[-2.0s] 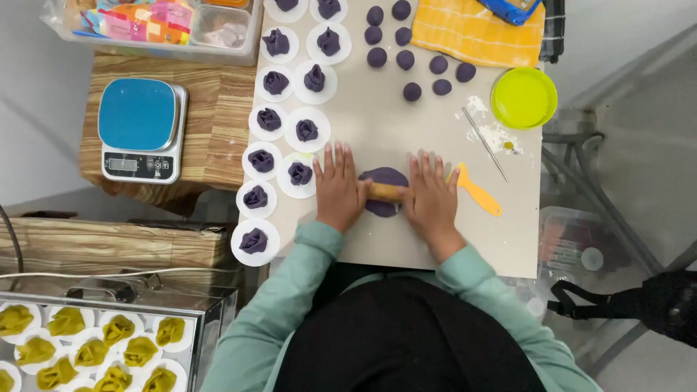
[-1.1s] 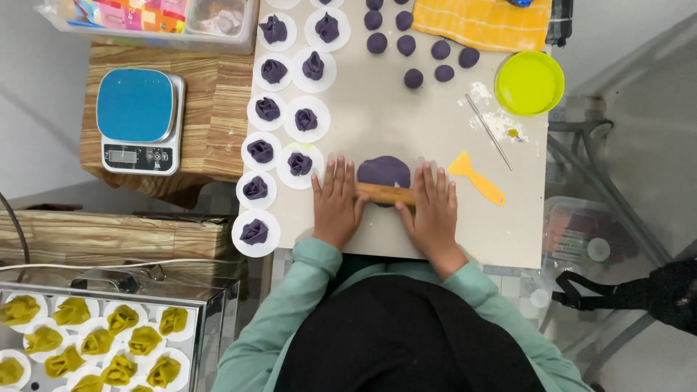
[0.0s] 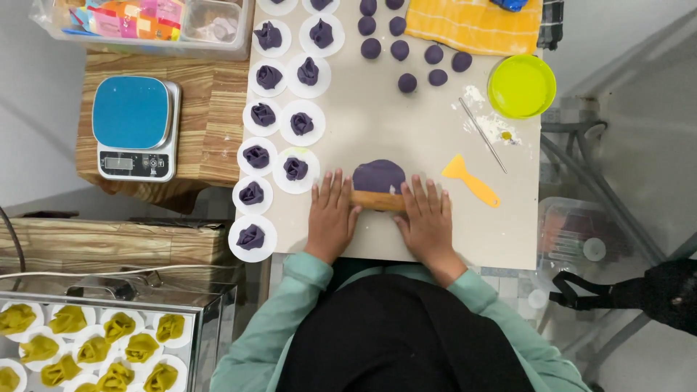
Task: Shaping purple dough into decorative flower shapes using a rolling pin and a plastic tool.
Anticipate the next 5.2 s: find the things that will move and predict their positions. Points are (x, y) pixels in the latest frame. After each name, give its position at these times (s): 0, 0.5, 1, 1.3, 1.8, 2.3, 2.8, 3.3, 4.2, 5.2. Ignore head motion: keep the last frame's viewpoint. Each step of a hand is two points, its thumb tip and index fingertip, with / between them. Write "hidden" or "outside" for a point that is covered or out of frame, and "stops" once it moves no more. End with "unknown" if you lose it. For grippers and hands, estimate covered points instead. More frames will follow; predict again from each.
wooden rolling pin: (380, 201) (436, 156) (459, 150) (463, 150) stops
left hand: (361, 207)/(349, 177) (399, 208)/(388, 173) (415, 226)/(394, 177) (416, 220)/(394, 175) (404, 196)/(392, 166) (384, 190)/(384, 166) (381, 192)/(383, 162) (383, 190)/(381, 165) (382, 194)/(371, 166) (385, 205)/(362, 166)
right hand: (393, 217)/(402, 185) (454, 181)/(461, 159) (467, 170)/(476, 151) (469, 167)/(482, 146) (414, 191)/(415, 168) (390, 198)/(389, 175) (385, 191)/(385, 166) (388, 191)/(392, 166) (390, 188)/(396, 167) (383, 188)/(397, 159)

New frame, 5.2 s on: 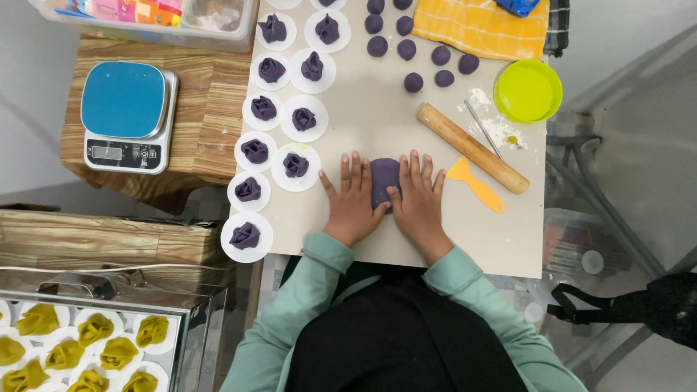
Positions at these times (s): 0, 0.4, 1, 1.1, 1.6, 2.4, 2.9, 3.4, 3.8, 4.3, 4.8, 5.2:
wooden rolling pin: (473, 148) (473, 148) (473, 148) (473, 148) (473, 148) (473, 148) (471, 147) (400, 172) (402, 182) (398, 179) (398, 188) (459, 164)
left hand: (389, 204)/(366, 162) (404, 229)/(389, 198) (414, 242)/(391, 209) (411, 238)/(392, 209) (400, 231)/(390, 208) (395, 226)/(386, 205) (428, 187)/(403, 139) (385, 133)/(363, 96) (385, 165)/(360, 130) (386, 159)/(362, 124) (388, 182)/(366, 144) (388, 198)/(359, 157)
right hand: (387, 186)/(403, 157) (390, 185)/(404, 156) (394, 183)/(402, 156) (394, 183)/(401, 157) (394, 182)/(400, 156) (404, 180)/(417, 151) (471, 161)/(495, 138) (396, 182)/(404, 153) (399, 188)/(411, 157) (398, 174)/(405, 147) (393, 196)/(404, 164) (456, 181)/(465, 158)

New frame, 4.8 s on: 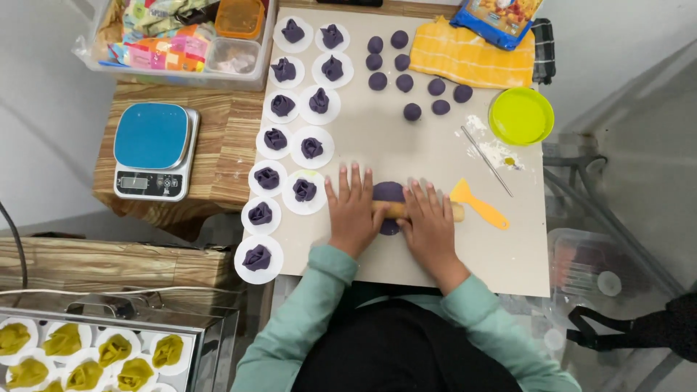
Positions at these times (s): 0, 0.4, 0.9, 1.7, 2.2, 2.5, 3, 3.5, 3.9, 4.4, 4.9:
wooden rolling pin: (401, 210) (457, 186) (472, 170) (476, 164) stops
left hand: (390, 205)/(369, 170) (391, 219)/(363, 182) (389, 220)/(371, 185) (373, 191)/(361, 163) (374, 187)/(374, 189) (380, 193)/(377, 184) (383, 197)/(383, 195) (386, 201)/(389, 199) (387, 204)/(394, 198) (385, 208)/(391, 201) (384, 210)/(390, 203)
right hand: (396, 218)/(405, 187) (456, 202)/(464, 181) (472, 182)/(479, 162) (378, 186)/(380, 185) (380, 185)/(384, 187) (387, 188)/(389, 186) (394, 195)/(392, 193) (397, 203)/(399, 197) (400, 207)/(399, 201) (399, 211)/(401, 208) (392, 216)/(396, 212)

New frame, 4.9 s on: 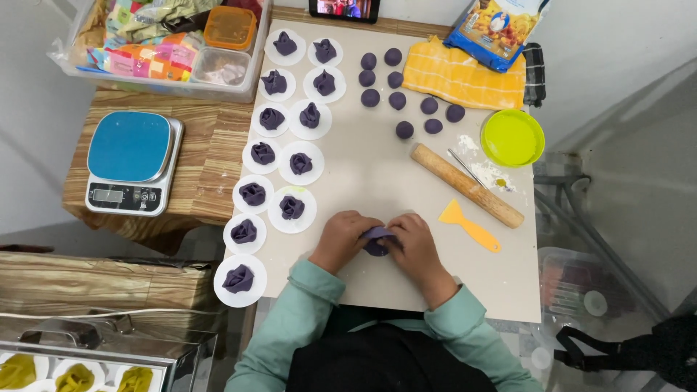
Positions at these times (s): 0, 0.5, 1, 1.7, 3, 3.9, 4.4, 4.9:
flat purple dough disc: (378, 240) (374, 242) (366, 253) (380, 235) (371, 215) (378, 226) stops
yellow plastic scraper: (469, 226) (469, 226) (469, 226) (469, 226) (469, 226) (468, 227) (470, 229) (434, 217)
left hand: (374, 232)/(380, 225) (371, 234)/(375, 229) (353, 247)/(366, 236) (376, 222)/(374, 230) (404, 217)/(392, 185) (380, 209)/(388, 199) (383, 209)/(380, 209) (385, 210)/(384, 210)
right hand: (382, 238)/(386, 233) (375, 245)/(379, 240) (371, 257)/(372, 251) (394, 217)/(389, 219) (413, 210)/(405, 189) (479, 249)/(490, 246) (503, 227)/(504, 230) (447, 194)/(463, 187)

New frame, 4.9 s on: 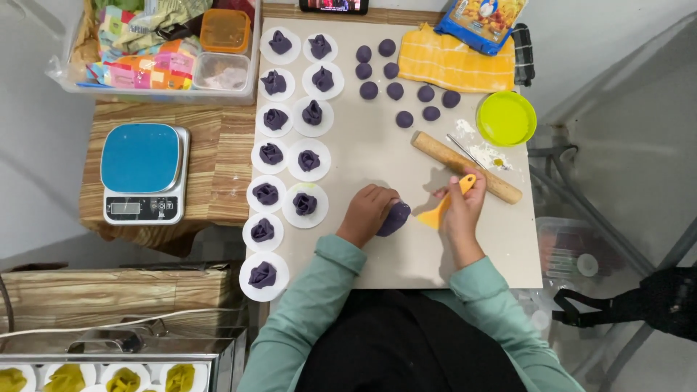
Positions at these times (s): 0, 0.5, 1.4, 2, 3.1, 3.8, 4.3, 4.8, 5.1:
flat purple dough disc: (391, 216) (393, 221) (401, 214) (399, 219) (389, 196) stops
yellow plastic scraper: (446, 201) (417, 222) (438, 225) (432, 216) (426, 202) (455, 207) (452, 199) stops
left hand: (399, 198)/(398, 198) (400, 207)/(401, 206) (395, 211)/(387, 187) (398, 198)/(396, 199) (412, 210)/(405, 183) (407, 214)/(399, 183) (417, 231)/(405, 213) (408, 239)/(401, 221) (408, 238)/(401, 217)
right hand: (455, 178)/(469, 170) (402, 224)/(407, 219) (417, 218)/(426, 199) (411, 213)/(416, 200) (408, 198)/(410, 184) (457, 207)/(468, 197) (447, 197)/(444, 192) stops

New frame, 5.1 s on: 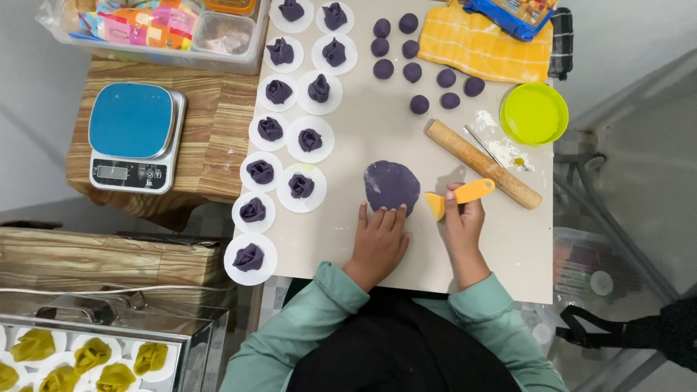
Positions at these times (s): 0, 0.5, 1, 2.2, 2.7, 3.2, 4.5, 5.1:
yellow plastic scraper: (460, 196) (459, 195) (458, 196) (448, 202) (416, 201) (412, 203) (430, 177) (422, 179)
left hand: (408, 234)/(403, 210) (417, 241)/(405, 211) (419, 242)/(406, 210) (403, 233)/(393, 207) (380, 213)/(365, 184) (382, 212)/(366, 182) (393, 210)/(372, 177) (392, 212)/(370, 178)
right hand: (451, 194)/(448, 189) (450, 193)/(449, 189) (449, 194)/(448, 188) (441, 199)/(435, 196) (407, 198)/(405, 196) (401, 200)/(400, 198) (427, 174)/(431, 175) (413, 177)/(418, 176)

